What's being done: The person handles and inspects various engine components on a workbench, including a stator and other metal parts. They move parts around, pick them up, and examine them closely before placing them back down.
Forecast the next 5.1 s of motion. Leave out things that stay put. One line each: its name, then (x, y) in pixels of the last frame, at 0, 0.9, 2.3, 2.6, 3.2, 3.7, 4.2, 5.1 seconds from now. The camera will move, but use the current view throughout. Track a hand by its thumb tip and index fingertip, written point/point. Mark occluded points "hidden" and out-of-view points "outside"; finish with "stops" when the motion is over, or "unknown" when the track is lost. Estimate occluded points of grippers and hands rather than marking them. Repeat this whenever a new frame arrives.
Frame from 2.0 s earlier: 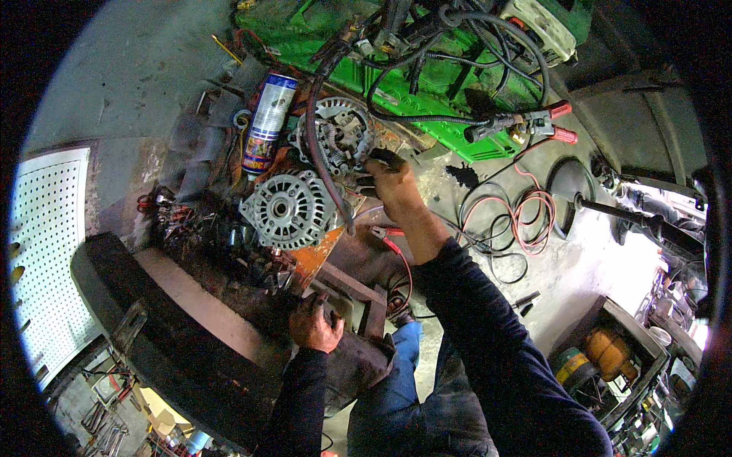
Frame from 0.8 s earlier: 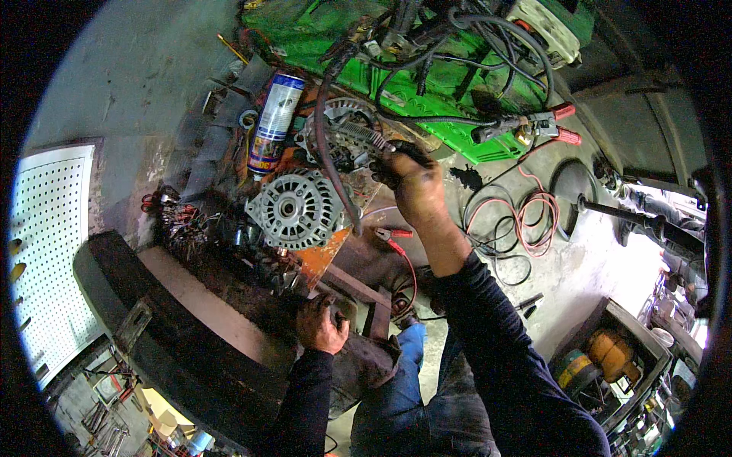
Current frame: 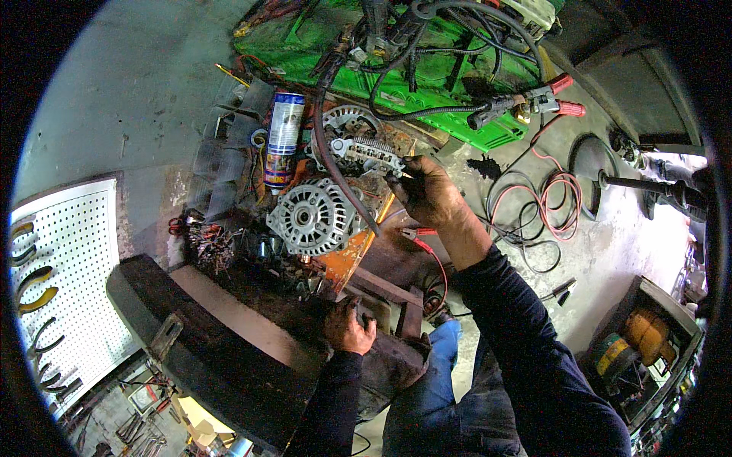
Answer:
finned silver rectifier plate: (367, 153) (362, 161) (373, 151) (256, 227) (265, 226) stops
vented alternator rear housing: (349, 131) (349, 131) (349, 131) (349, 131) (349, 131) (351, 137) (404, 156) (437, 172)
small dark cylindrical metal part: (363, 315) (372, 314) (374, 314) (381, 316) (374, 315) stops
left hand: (372, 318)/(355, 301) (376, 317)/(364, 302) (379, 319)/(365, 303) (388, 321)/(372, 303) (381, 320)/(366, 301) stops
right hand: (410, 158)/(399, 160) (368, 178)/(366, 162) (399, 189)/(404, 169) (287, 264)/(277, 236) (394, 181)/(384, 163) (379, 177)/(371, 159) (444, 165)/(442, 167) (482, 175)/(467, 176)

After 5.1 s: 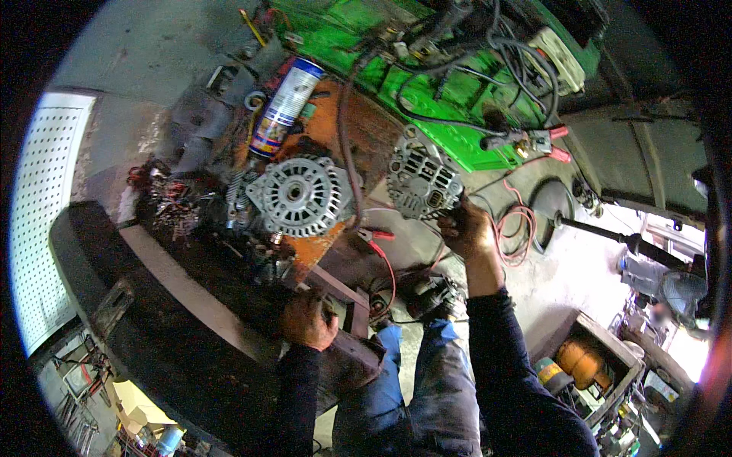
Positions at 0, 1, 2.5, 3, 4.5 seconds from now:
vented alternator rear housing: (422, 179) (362, 122) hidden hidden hidden
small dark cylindrical metal part: (327, 312) hidden (351, 426) (338, 423) (372, 417)
small black alternator component: hidden (419, 163) (449, 372) (436, 385) hidden
left hand: (334, 314)/(321, 292) (352, 311)/(335, 289) (361, 431)/(352, 425) (348, 423)/(344, 421) (377, 418)/(373, 412)
right hand: (465, 192)/(450, 190) (413, 170)/(412, 152) (440, 380)/(442, 372) (428, 390)/(432, 387) (342, 340)/(332, 332)

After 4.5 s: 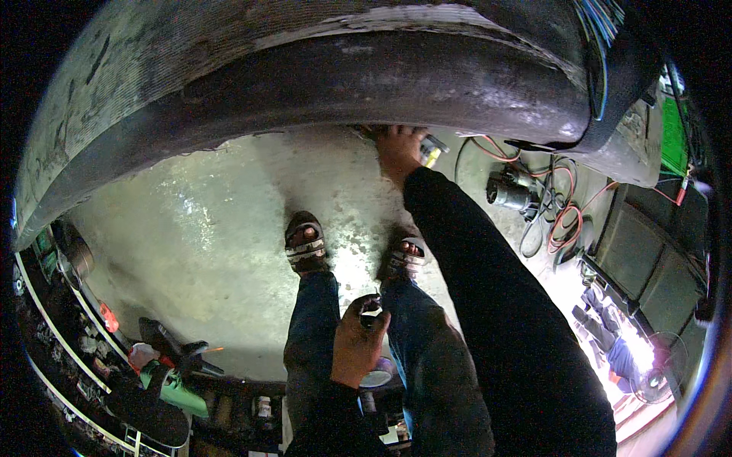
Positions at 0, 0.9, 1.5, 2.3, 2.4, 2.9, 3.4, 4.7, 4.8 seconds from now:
cracked white tray of scrap parts: hidden hidden (394, 124) (425, 181) (426, 189) (413, 218) (404, 219) (391, 208) (395, 198)
left hand: (389, 317)/(377, 300) (212, 93)/(243, 70) (239, 88)/(272, 58) (264, 237)/(293, 188) (274, 265)/(298, 215) (295, 324)/(316, 281) (291, 326)/(313, 291) (205, 227)/(188, 223) (213, 220)/(186, 221)
right hand: (381, 146)/(378, 124) (536, 113)/(509, 72) (517, 123)/(492, 91) (515, 219)/(493, 193) (508, 239)/(488, 216) (494, 291)/(473, 272) (486, 289)/(463, 271) (544, 242)/(524, 232) (546, 239)/(526, 230)

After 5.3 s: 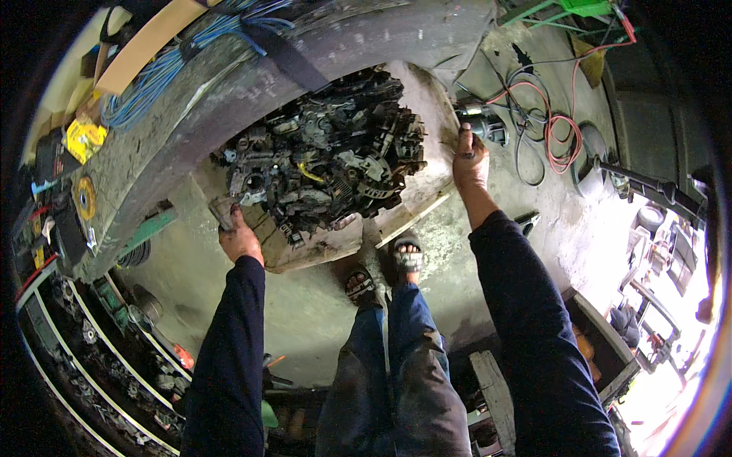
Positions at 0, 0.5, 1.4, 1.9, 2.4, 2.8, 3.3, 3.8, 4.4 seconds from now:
curved gray perforated rectifier: (369, 174) (369, 174) (369, 174) (369, 174) (369, 174) (369, 174) (362, 163) (276, 124) (271, 142)
left hand: (233, 207)/(231, 225) (235, 202)/(231, 216) (274, 209)/(231, 201) (318, 191)/(314, 149) (291, 210)/(277, 175) (310, 206)/(294, 162) (363, 189)/(370, 162) (295, 135)/(267, 132) (340, 168)/(328, 144)
right hand: (466, 124)/(459, 138) (470, 116)/(464, 128) (461, 108)/(459, 120) (458, 117)/(457, 123) (457, 117)/(455, 126) (457, 118)/(454, 126) (461, 117)/(456, 125) (459, 116)/(459, 124) (455, 118)/(453, 130)

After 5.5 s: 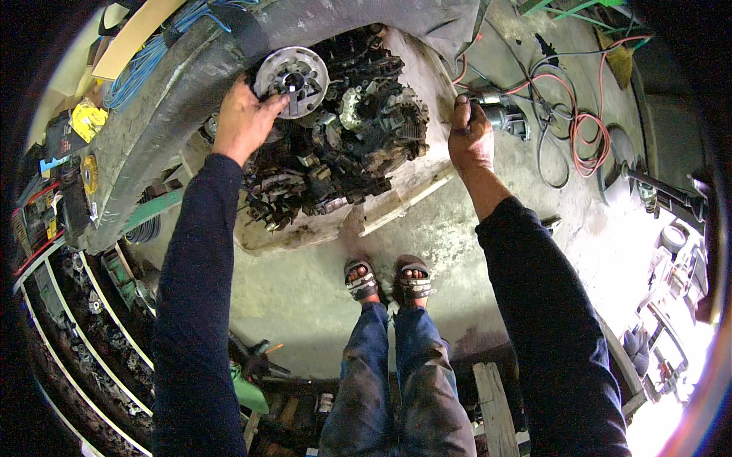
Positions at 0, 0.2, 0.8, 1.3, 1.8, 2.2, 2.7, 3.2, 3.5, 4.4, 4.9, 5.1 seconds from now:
round silver alternator cover: (292, 82) (261, 96) (209, 152) (233, 146) stops
left hand: (283, 100)/(271, 88) (251, 117)/(243, 102) (215, 176)/(196, 170) (250, 173)/(226, 156) (283, 227)/(257, 205) (274, 224)/(251, 207) (261, 221)/(234, 210) (260, 222)/(235, 209) (275, 225)/(254, 214) (290, 230)/(276, 213) stops
right hand: (460, 97)/(458, 113) (461, 98)/(458, 113) (459, 101)/(457, 114) (459, 100)/(458, 112) (457, 95)/(456, 105) (453, 93)/(455, 100) (453, 92)/(456, 96) (453, 94)/(452, 99) (458, 96)/(455, 101) (474, 100)/(464, 117) (475, 95)/(468, 112) (478, 95)/(473, 113)

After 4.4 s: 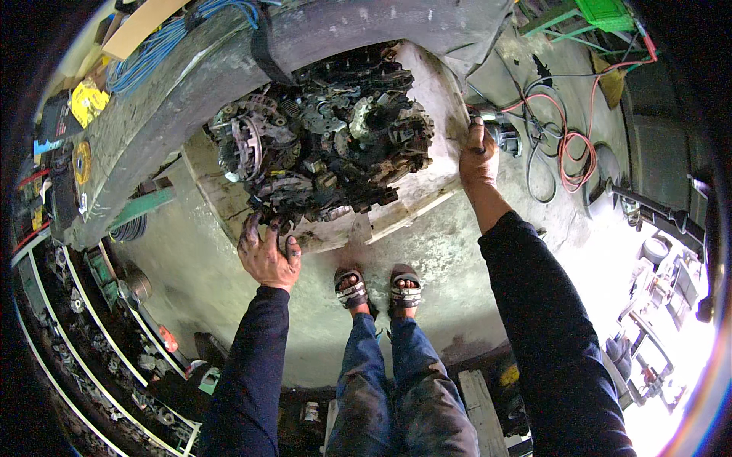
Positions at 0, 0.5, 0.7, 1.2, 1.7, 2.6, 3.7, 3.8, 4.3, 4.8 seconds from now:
grimy rectifier and regulator assembly: (288, 190) (288, 190) (288, 190) (288, 190) (288, 190) (321, 180) (341, 179) (344, 178) (344, 182) (351, 180)
left hand: (293, 235)/(277, 218) (295, 231)/(278, 214) (296, 231)/(278, 215) (298, 230)/(281, 215) (271, 187)/(225, 172) (312, 186)/(295, 193) (314, 142)/(338, 144) (316, 140)/(337, 143) (324, 150)/(338, 152) (319, 154)/(333, 161)
right hand: (479, 119)/(466, 134) (480, 114)/(470, 130) (482, 114)/(474, 130) (485, 111)/(476, 129) (479, 108)/(476, 122) (472, 110)/(465, 124) stops

